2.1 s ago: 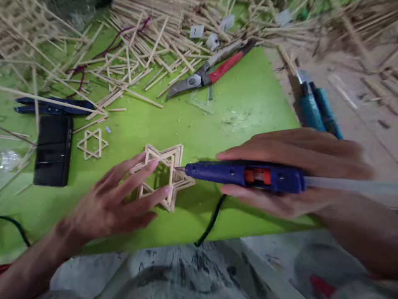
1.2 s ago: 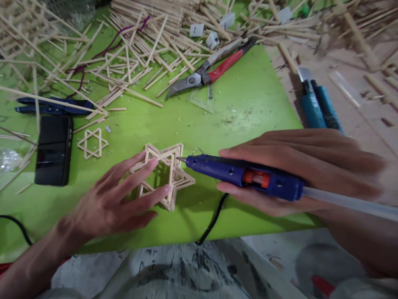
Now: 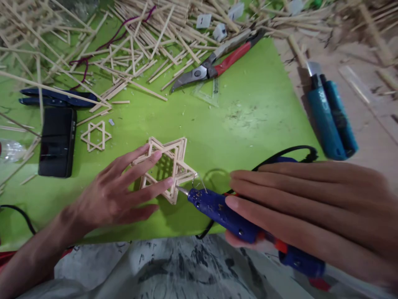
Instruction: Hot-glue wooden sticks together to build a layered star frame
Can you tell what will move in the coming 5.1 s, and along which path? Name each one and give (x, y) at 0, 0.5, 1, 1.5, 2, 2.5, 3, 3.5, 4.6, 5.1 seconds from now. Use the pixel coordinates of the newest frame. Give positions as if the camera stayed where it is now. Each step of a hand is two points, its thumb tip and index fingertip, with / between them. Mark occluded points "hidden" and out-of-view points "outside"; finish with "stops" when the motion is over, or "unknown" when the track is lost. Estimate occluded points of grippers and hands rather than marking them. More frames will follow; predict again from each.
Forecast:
blue hot glue gun: (256, 229) (241, 225) (239, 227) (239, 226) (238, 225) (238, 223) (236, 216) (236, 217) (235, 214) (236, 212)
right hand: (237, 229)/(225, 205) (234, 221)/(221, 204) (227, 219)/(223, 207) (234, 221)/(220, 206) (225, 226)/(220, 207) (225, 221)/(222, 203) (216, 208)/(221, 197) (212, 212)/(221, 196) (217, 205)/(219, 195) (217, 204)/(216, 199)

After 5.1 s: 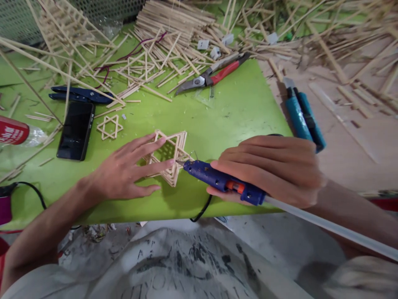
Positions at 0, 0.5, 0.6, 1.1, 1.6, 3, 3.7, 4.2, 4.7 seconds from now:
blue hot glue gun: (226, 184) (235, 178) (236, 177) (241, 174) (253, 170) (242, 118) (234, 104) (229, 102) (230, 104)
layered wooden stick star frame: (169, 156) (169, 156) (169, 156) (169, 156) (169, 156) (166, 157) (163, 150) (163, 155) (162, 156)
left hand: (155, 181)/(175, 162) (155, 181)/(172, 162) (155, 181)/(172, 162) (155, 181)/(173, 163) (156, 182)/(172, 163) (163, 182)/(169, 150) (160, 173)/(149, 128) (164, 191)/(147, 130) (152, 180)/(148, 125)

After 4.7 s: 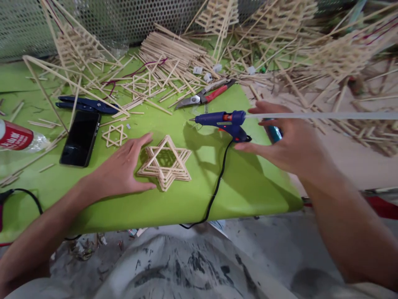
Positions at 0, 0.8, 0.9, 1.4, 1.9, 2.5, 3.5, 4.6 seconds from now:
left hand: (155, 186)/(154, 134) (160, 182)/(155, 139) (161, 184)/(157, 140) (163, 192)/(158, 152) (161, 193)/(152, 136) (154, 179)/(150, 140) (158, 182)/(165, 143) (162, 185)/(168, 157)
right hand: (230, 147)/(250, 106) (190, 165)/(191, 160) (192, 164)/(191, 160) (196, 159)/(191, 156) (198, 156)/(193, 153) (197, 158)/(190, 151) (190, 161)/(187, 158) (192, 155)/(186, 153)

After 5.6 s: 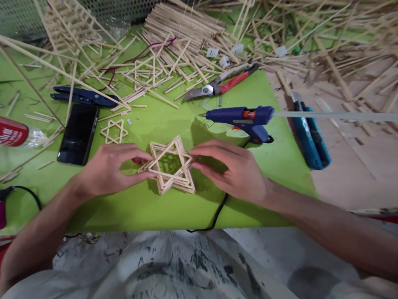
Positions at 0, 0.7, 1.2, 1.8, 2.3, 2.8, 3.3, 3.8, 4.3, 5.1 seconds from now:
left hand: (154, 174)/(153, 162) (155, 172)/(149, 167) (155, 172)/(150, 168) (153, 174)/(149, 169) (151, 175)/(150, 169) (151, 175)/(151, 169) (150, 175)/(150, 168) (150, 171)/(147, 166) (156, 175)/(152, 168) (157, 183)/(150, 141)
right hand: (193, 164)/(186, 155) (191, 162)/(186, 157) (192, 161)/(185, 158) (193, 161)/(184, 155) (191, 164)/(184, 155) (191, 164)/(186, 157) (191, 163)/(186, 156) (194, 159)/(186, 152) (202, 155)/(198, 152) (190, 178)/(191, 159)

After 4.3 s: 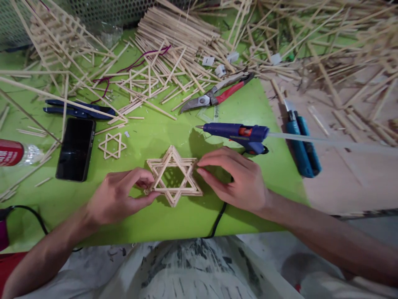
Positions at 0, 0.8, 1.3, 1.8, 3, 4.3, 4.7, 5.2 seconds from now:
left hand: (158, 191)/(153, 184) (158, 196)/(150, 158) (159, 192)/(156, 163) (159, 191)/(155, 162) (162, 191)/(153, 160) (155, 189)/(176, 186) (155, 190)/(172, 186) (155, 189)/(172, 185)
right hand: (201, 170)/(198, 169) (191, 192)/(191, 176) (190, 190)/(187, 181) (192, 188)/(190, 181) (192, 184)/(193, 178) (194, 180)/(198, 176) stops

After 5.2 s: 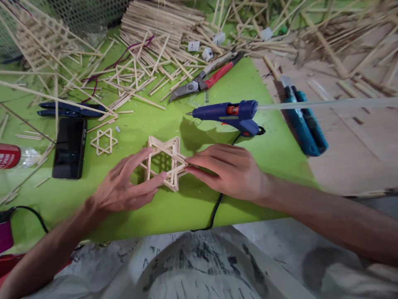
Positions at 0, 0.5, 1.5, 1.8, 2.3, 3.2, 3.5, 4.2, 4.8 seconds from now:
blue hot glue gun: (228, 112) (228, 112) (228, 112) (230, 120) (245, 193) (230, 205) (229, 207) stops
right hand: (188, 168)/(189, 164) (187, 171)/(189, 165) (219, 131)/(228, 104) (211, 131)/(216, 116) (218, 198)/(213, 179) (214, 203)/(212, 193) (210, 201)/(209, 194) (208, 199)/(211, 192) (205, 199)/(211, 193)

